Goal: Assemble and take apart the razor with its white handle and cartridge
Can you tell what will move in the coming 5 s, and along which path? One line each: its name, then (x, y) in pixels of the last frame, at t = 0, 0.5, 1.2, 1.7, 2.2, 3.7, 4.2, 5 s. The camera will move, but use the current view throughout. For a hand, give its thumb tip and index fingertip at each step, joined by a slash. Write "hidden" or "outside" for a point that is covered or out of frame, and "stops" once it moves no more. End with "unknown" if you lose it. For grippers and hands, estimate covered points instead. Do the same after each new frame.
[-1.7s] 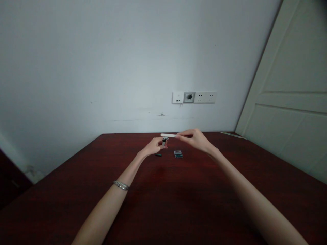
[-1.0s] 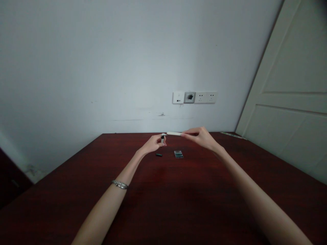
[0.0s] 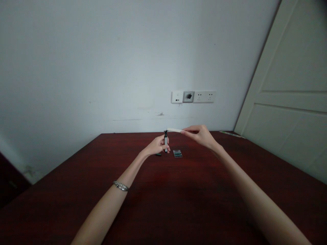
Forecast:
white toothbrush: (186, 132) (184, 133) (191, 130) (182, 143) (177, 146) (175, 144) (174, 145) (170, 148)
right hand: (183, 132)/(181, 133) (183, 133)/(180, 134) (188, 130)/(187, 133) (179, 138)/(178, 141) (174, 142)/(175, 149) (173, 141)/(174, 147) (171, 143)/(172, 149) (168, 145)/(168, 151)

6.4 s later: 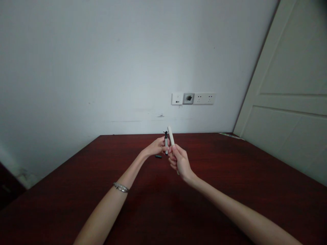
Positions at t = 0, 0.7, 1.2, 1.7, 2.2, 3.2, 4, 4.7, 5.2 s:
white toothbrush: (174, 149) (177, 150) (183, 143) (186, 139) (188, 138) stops
left hand: (171, 150)/(169, 145) (172, 150)/(169, 146) (169, 147)/(169, 146) (166, 145)/(170, 144) stops
right hand: (173, 146)/(172, 152) (176, 143)/(177, 153) (181, 137)/(187, 151) (181, 134)/(186, 144) (184, 133)/(188, 143) stops

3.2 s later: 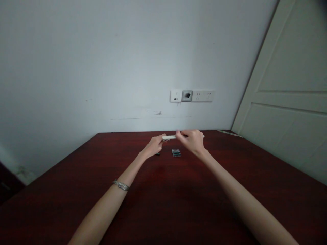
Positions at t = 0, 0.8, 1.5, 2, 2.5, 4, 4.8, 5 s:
left hand: (163, 141)/(167, 142) (162, 142)/(167, 142) (162, 141)/(167, 142) (162, 141)/(167, 142) (162, 141)/(167, 141) (161, 141)/(165, 142) (169, 153)/(166, 148) (170, 151)/(166, 146)

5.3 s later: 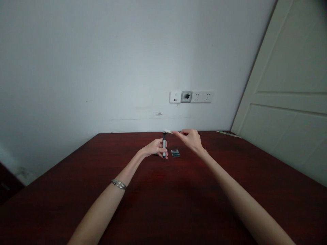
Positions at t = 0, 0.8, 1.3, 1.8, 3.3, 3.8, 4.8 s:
white toothbrush: (180, 134) (173, 142) (173, 141) (169, 148) (163, 153) (168, 142) (188, 137)
left hand: (169, 151)/(165, 147) (167, 149)/(164, 145) (166, 148)/(163, 145) (166, 150)/(164, 145) (163, 151)/(162, 146) (163, 148)/(162, 144) (161, 143)/(165, 144)
right hand: (175, 132)/(182, 140) (169, 136)/(169, 139) (170, 135)/(170, 139) (165, 142)/(166, 147) (162, 145)/(163, 150) (167, 139)/(166, 144) (180, 133)/(185, 140)

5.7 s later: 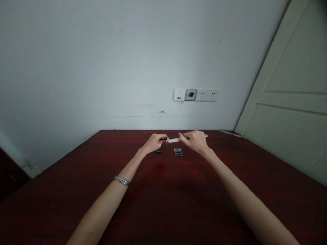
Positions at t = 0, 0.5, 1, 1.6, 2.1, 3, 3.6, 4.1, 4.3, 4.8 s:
white toothbrush: (187, 138) (186, 138) (188, 133) (188, 134) (189, 134) (178, 138) (181, 133) (181, 136) (179, 137) (183, 137)
left hand: (162, 141)/(169, 141) (164, 141)/(168, 141) (170, 147)/(168, 143) (170, 148)/(168, 144) (168, 146)/(166, 142) (172, 143)/(168, 140) (168, 145)/(166, 140) (168, 143)/(166, 139) (167, 143)/(166, 138) (163, 139)/(167, 139)
right hand: (180, 134)/(186, 142) (179, 133)/(186, 142) (181, 130)/(190, 139) (180, 131)/(187, 140) (183, 130)/(189, 141) (174, 130)/(174, 139) (178, 128)/(177, 136) (177, 131)/(177, 139) (176, 132)/(175, 139) (178, 135)/(183, 143)

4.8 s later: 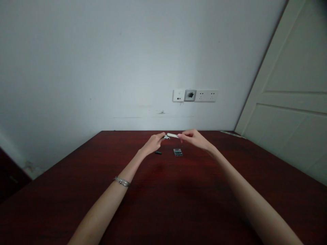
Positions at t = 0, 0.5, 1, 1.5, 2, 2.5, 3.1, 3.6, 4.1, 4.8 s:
gray and black razor handle: (165, 137) (165, 139) (163, 139) (162, 134) (169, 145) (169, 145) (167, 144) stops
white toothbrush: (183, 137) (182, 141) (183, 139) (190, 133) (184, 136) (185, 134) (189, 134) (178, 143) (174, 147) (171, 151)
left hand: (163, 139)/(167, 140) (161, 140)/(168, 141) (161, 139)/(166, 139) (164, 139)/(164, 138) (173, 151)/(170, 147) (173, 150)/(170, 146) (171, 150)/(168, 146) (168, 148)/(166, 144) stops
right hand: (179, 136)/(183, 144) (176, 142)/(183, 147) (178, 139)/(182, 145) (186, 134)/(189, 139) (179, 135)/(182, 139) (180, 133)/(183, 137) (183, 131)/(186, 138) (173, 134)/(173, 138) (169, 137)/(169, 142) (168, 140)/(167, 145)

